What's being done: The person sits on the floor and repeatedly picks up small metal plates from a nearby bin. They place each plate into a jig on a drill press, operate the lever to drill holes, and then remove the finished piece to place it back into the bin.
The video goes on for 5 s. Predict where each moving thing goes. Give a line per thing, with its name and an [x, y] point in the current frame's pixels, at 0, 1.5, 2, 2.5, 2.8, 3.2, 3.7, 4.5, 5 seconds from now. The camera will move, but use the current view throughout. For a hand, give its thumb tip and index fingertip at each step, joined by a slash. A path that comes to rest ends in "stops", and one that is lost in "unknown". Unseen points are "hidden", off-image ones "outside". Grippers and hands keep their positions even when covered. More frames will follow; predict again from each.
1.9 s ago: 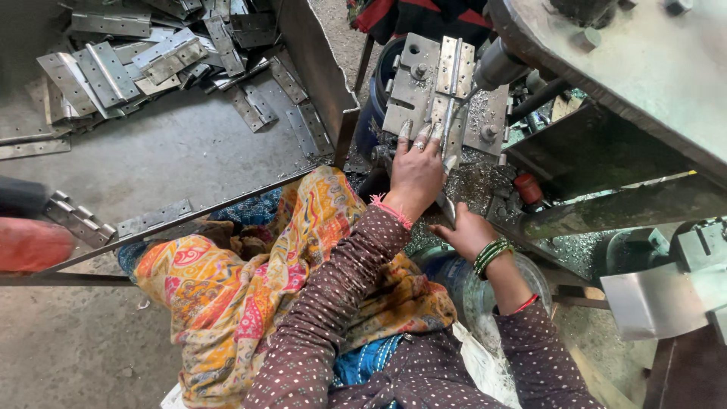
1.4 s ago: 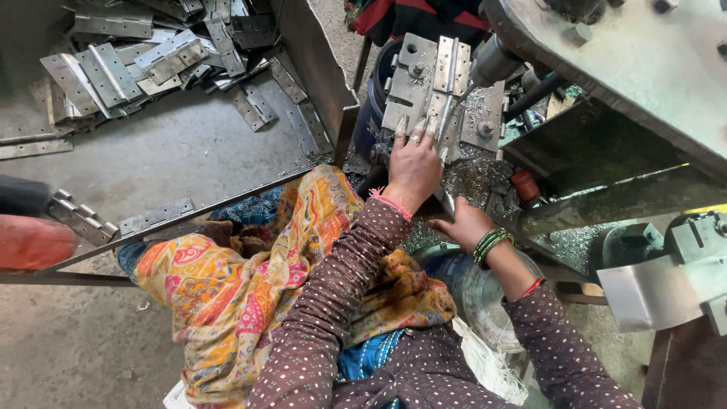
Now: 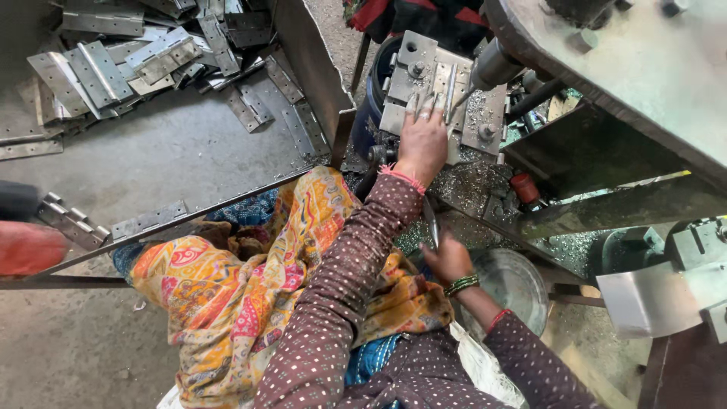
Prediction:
steel drill press lever: [428, 214] [448, 214] [447, 207] [429, 207] [430, 209] [429, 209] [428, 211] [437, 199] [430, 205]
steel hinge plate: [449, 93] [461, 136] [433, 125] [447, 115] [445, 123] [447, 118] [447, 101] [451, 86] [448, 82]
left hand: [439, 131]/[437, 121] [464, 156]/[459, 149] [437, 159]/[419, 135] [438, 144]/[436, 127] [436, 150]/[434, 134] [441, 150]/[433, 136] [444, 128]/[436, 117] stops
right hand: [421, 240]/[443, 233] [485, 196]/[516, 184] [485, 198]/[500, 187] [425, 236]/[449, 213] [428, 241]/[452, 233] [423, 242]/[446, 237] [426, 240]/[445, 240] [430, 235]/[456, 221] [422, 240]/[445, 237]

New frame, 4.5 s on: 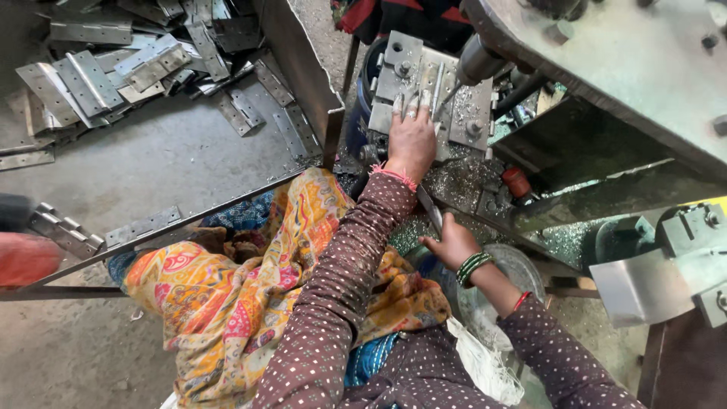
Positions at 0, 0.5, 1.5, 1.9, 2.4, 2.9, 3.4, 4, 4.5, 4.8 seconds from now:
steel drill press lever: [427, 202] [421, 208] [422, 198] [420, 201] [420, 200] [424, 199] [421, 199] [427, 213] [422, 211] [415, 221]
steel hinge plate: [436, 91] [434, 87] [432, 85] [432, 85] [432, 85] [432, 85] [432, 85] [432, 85] [432, 68] [434, 64]
steel hinge plate: [239, 110] [239, 110] [239, 110] [222, 120] [218, 139] [227, 147] [233, 179] [417, 142] [424, 127] [425, 125]
left hand: [429, 132]/[425, 124] [428, 130]/[425, 123] [289, 129]/[274, 117] [244, 137]/[242, 133] [254, 153]/[240, 143] [241, 153]/[221, 119] [232, 170]/[222, 156] [425, 183]/[427, 176] [415, 170]/[411, 159] [413, 170]/[410, 161]
right hand: [422, 238]/[447, 223] [415, 243]/[437, 239] [421, 240]/[446, 239] [418, 241]/[440, 232] [422, 244]/[445, 239] [421, 241]/[444, 238] [420, 239]/[445, 237] [416, 240]/[440, 229] [415, 244]/[440, 237] [408, 258]/[429, 248]

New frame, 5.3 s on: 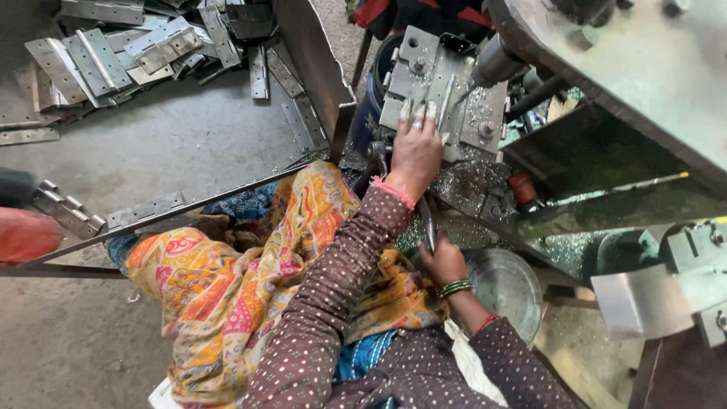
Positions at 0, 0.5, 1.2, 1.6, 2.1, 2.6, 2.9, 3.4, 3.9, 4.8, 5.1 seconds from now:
steel drill press lever: [424, 209] [434, 198] [427, 208] [438, 198] [442, 206] [433, 197] stops
steel hinge plate: [444, 102] [452, 85] [456, 71] [445, 103] [476, 136] [419, 118] [413, 119] [411, 111] [409, 109] stops
left hand: [432, 139]/[430, 128] [441, 126]/[440, 118] [440, 113]/[435, 114] [437, 153]/[436, 141] [468, 147]/[463, 143] [442, 141]/[445, 119] [439, 141]/[442, 120] [437, 126]/[443, 107] [429, 122]/[427, 107] [423, 118]/[421, 106] [424, 122]/[422, 112]
right hand: [421, 239]/[441, 236] [428, 230]/[450, 222] [421, 238]/[442, 234] [437, 212]/[458, 196] [470, 202]/[492, 188] [466, 206]/[481, 194] [461, 208]/[473, 198] [459, 207]/[465, 200] [454, 206]/[463, 198] [445, 200]/[456, 200] [447, 204]/[457, 200]

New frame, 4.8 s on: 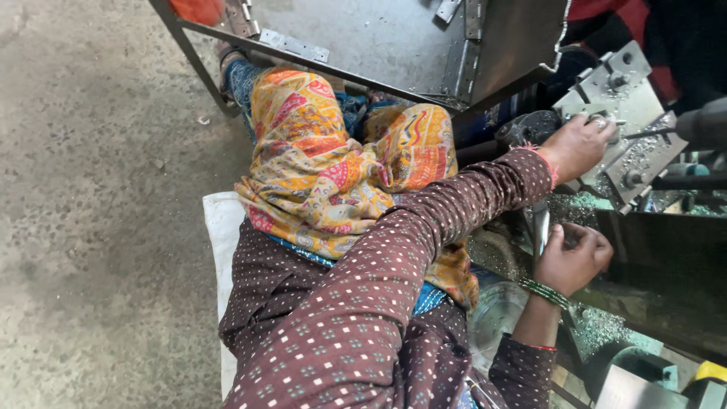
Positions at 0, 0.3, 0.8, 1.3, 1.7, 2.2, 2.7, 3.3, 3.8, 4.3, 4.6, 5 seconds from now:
steel drill press lever: [538, 214] [538, 214] [538, 214] [538, 214] [538, 214] [538, 214] [538, 214] [538, 214] [538, 214] [529, 212] [536, 216] [512, 225]
steel hinge plate: [593, 123] [597, 125] [594, 123] [591, 124] [591, 124] [592, 123] [589, 124] [585, 124] [594, 133] [586, 135] [609, 150] [612, 153]
left hand: [590, 148]/[595, 138] [585, 153]/[590, 143] [587, 152]/[590, 145] [581, 152]/[593, 141] [586, 154]/[587, 147] [586, 153]/[590, 143] [586, 154]/[589, 144] [579, 154]/[583, 141] [586, 155]/[596, 144] [580, 154]/[591, 131] [585, 175]/[593, 156] [578, 173]/[587, 162]
right hand: [557, 228]/[568, 234] [560, 231]/[572, 234] [556, 229]/[568, 232] [552, 226]/[562, 230] [552, 227]/[563, 231] [551, 225]/[559, 230] [547, 226]/[555, 230] [542, 225]/[549, 229] [541, 229]/[554, 229] [528, 228]/[546, 226] [523, 226]/[546, 233] [495, 239]/[517, 248]

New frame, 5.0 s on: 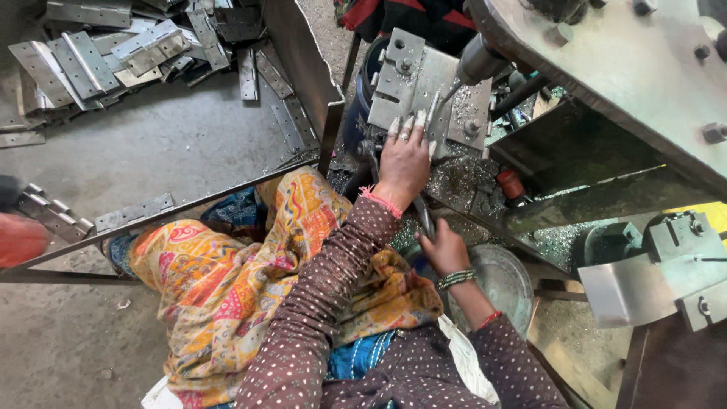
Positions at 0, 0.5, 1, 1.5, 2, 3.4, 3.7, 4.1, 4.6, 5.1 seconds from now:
steel drill press lever: [421, 210] [420, 214] [427, 195] [428, 196] [422, 204] [458, 187] [451, 175] [444, 163] stops
steel hinge plate: [431, 117] [433, 119] [432, 103] [430, 101] [437, 105] hidden hidden hidden hidden [433, 104]
left hand: [421, 149]/[421, 134] [425, 150]/[424, 139] [433, 131]/[425, 123] [427, 131]/[422, 124] [424, 139]/[422, 126] [387, 176]/[388, 158] [297, 188]/[297, 173] [344, 180]/[345, 164] [342, 203]/[342, 188] [304, 229]/[303, 214]
right hand: [415, 234]/[437, 227] [416, 240]/[437, 229] [421, 225]/[444, 218] [419, 224]/[445, 213] [418, 236]/[439, 230] [494, 209]/[474, 214] [433, 281]/[430, 251] [544, 252]/[538, 237] [575, 282]/[569, 274] [447, 350]/[446, 343]

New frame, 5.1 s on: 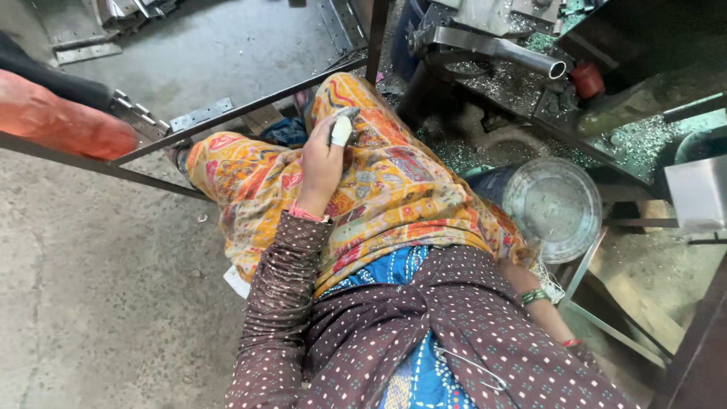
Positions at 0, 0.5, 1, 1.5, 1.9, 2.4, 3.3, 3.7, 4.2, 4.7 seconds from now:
left hand: [340, 128]/[339, 114] [321, 140]/[309, 120] [307, 148]/[291, 126] [299, 156]/[278, 137] [235, 185]/[219, 169] [244, 177]/[238, 154] [258, 148]/[254, 134] [244, 131]/[238, 113] [270, 142]/[266, 122] [286, 152]/[294, 134]
right hand: [496, 268]/[495, 262] [495, 263]/[495, 262] [497, 258]/[497, 257] [476, 243]/[480, 242] [460, 238]/[464, 235] [475, 241]/[480, 241] [481, 242]/[481, 242] [490, 267]/[490, 264] [479, 266]/[478, 257] [478, 268]/[478, 267]

